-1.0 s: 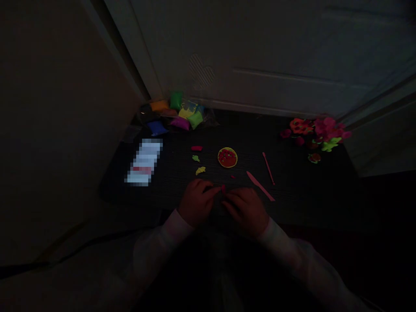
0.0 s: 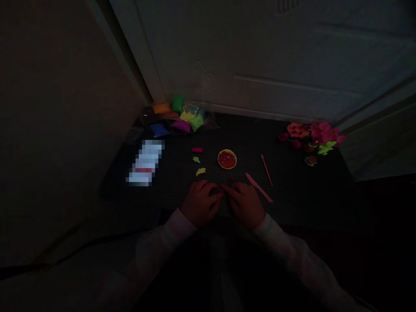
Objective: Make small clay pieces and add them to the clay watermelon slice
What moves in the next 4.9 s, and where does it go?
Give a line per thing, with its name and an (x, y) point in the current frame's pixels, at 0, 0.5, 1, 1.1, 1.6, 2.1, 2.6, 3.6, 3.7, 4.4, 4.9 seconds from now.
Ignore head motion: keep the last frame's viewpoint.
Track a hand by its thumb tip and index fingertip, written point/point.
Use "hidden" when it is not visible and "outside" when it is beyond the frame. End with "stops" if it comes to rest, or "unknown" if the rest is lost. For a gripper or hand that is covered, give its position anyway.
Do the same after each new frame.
right hand: (230, 196)/(221, 186) (230, 196)/(222, 185) (230, 196)/(221, 187) (230, 195)/(222, 186) (230, 196)/(223, 187) (230, 197)/(223, 188) (230, 197)/(223, 189) (230, 199)/(222, 191) (230, 199)/(222, 191) (229, 202)/(222, 197) (236, 196)/(228, 193)

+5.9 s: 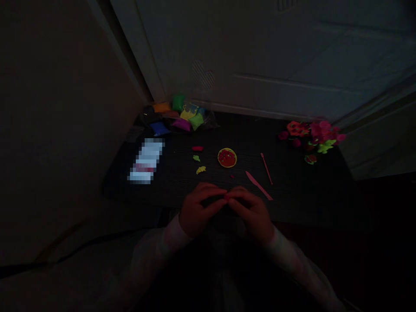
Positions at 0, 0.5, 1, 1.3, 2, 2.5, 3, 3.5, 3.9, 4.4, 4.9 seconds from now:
tiny red clay bit: (232, 177) (233, 178) (232, 179) (235, 193) (234, 197) hidden hidden hidden hidden hidden hidden
left hand: (225, 202)/(227, 193) (222, 199)/(224, 194) (222, 196)/(224, 190) (226, 198)/(230, 192) (227, 202)/(229, 192) (225, 200)/(229, 190) (224, 200)/(229, 190) (224, 200)/(230, 190) (225, 201)/(230, 186) (225, 201)/(229, 185) (225, 201)/(226, 182)
right hand: (228, 201)/(225, 199) (235, 182)/(231, 177) (232, 181)/(230, 179) (238, 197)/(236, 193) (235, 201)/(236, 197) (233, 200)/(233, 195) (232, 200)/(232, 193) (231, 201)/(230, 198) (229, 201)/(229, 198) (232, 202)/(228, 197) (230, 202)/(226, 198)

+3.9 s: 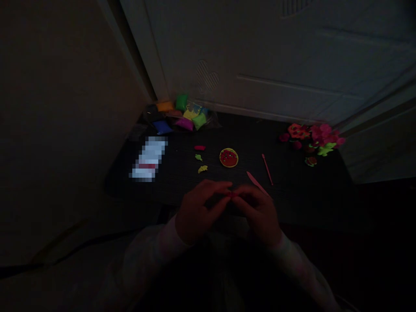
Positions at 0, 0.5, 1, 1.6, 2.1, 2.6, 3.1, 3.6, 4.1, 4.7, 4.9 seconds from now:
small red clay piece: (232, 195) (232, 197) (230, 195) (230, 194) (229, 193) (229, 186) (230, 178) stops
left hand: (227, 199)/(232, 185) (227, 199)/(231, 183) (226, 199)/(228, 181) (226, 198)/(228, 180) (225, 196)/(228, 179) (224, 192)/(225, 177) (199, 172)/(200, 167) (198, 172)/(200, 167) (198, 172)/(199, 166) (199, 160)/(201, 157) (199, 160)/(200, 159)
right hand: (231, 199)/(231, 197) (233, 201)/(230, 196) (232, 200)/(227, 196) (232, 199)/(228, 194) (231, 198)/(227, 194) (232, 191)/(229, 187) (232, 180)/(230, 178) (233, 182)/(230, 177) (231, 180)/(231, 177) (229, 182)/(229, 177) (227, 182)/(229, 176)

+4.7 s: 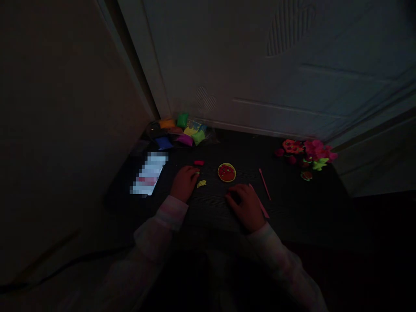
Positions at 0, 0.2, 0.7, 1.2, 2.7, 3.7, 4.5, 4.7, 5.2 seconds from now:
light green clay lump: (197, 172) (196, 173) (221, 203) (220, 210) (219, 207) (191, 170) stops
tiny light green clay piece: hidden hidden hidden (237, 209) (233, 206) (229, 210) (226, 211) hidden hidden
left hand: (198, 174)/(201, 171) (198, 175)/(199, 173) (225, 208)/(227, 208) (224, 215)/(225, 215) (221, 210)/(219, 207) (192, 172)/(193, 168) stops
right hand: (227, 197)/(228, 192) (226, 197)/(228, 191) (229, 213)/(221, 205) (238, 210)/(235, 210) (234, 208)/(232, 208) (229, 210)/(231, 213) (227, 211)/(227, 213) (224, 211)/(221, 209) (230, 218)/(229, 210)

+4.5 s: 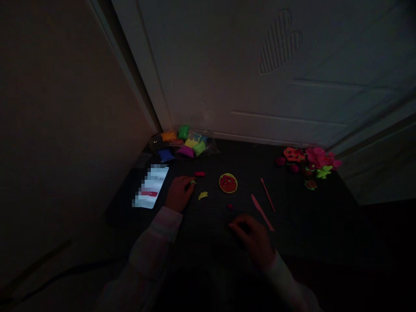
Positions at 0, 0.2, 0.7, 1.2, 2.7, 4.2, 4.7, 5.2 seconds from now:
tiny light green clay piece: (229, 224) hidden hidden hidden (241, 225) hidden hidden hidden
right hand: (230, 225)/(231, 226) (227, 225)/(224, 222) (234, 232)/(232, 223) (238, 240)/(233, 227) (243, 244)/(240, 227) (240, 244)/(237, 226) (245, 240)/(239, 231) (244, 240)/(238, 228)

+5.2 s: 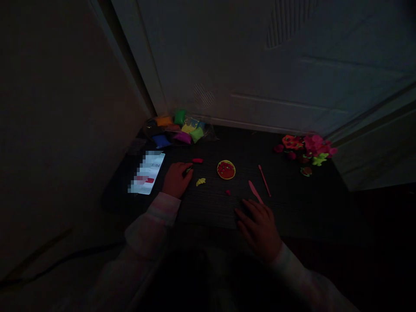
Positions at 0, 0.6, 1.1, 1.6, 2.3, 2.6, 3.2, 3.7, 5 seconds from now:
tiny light green clay piece: hidden hidden (242, 208) (244, 206) (236, 211) (240, 214) (239, 211) (239, 210) (244, 194)
left hand: (192, 170)/(193, 165) (192, 170)/(193, 165) (191, 169)/(192, 163) (233, 206)/(238, 203) (233, 212)/(235, 211) (236, 216)/(239, 215) (236, 216)/(240, 212) (235, 214)/(239, 211) (231, 194)/(235, 181)
right hand: (240, 222)/(235, 212) (240, 225)/(236, 214) (246, 220)/(242, 210) (247, 212)/(243, 210) (244, 222)/(240, 210) (243, 222)/(239, 213) (240, 216)/(238, 214) (241, 213)/(237, 215) (246, 195)/(243, 195)

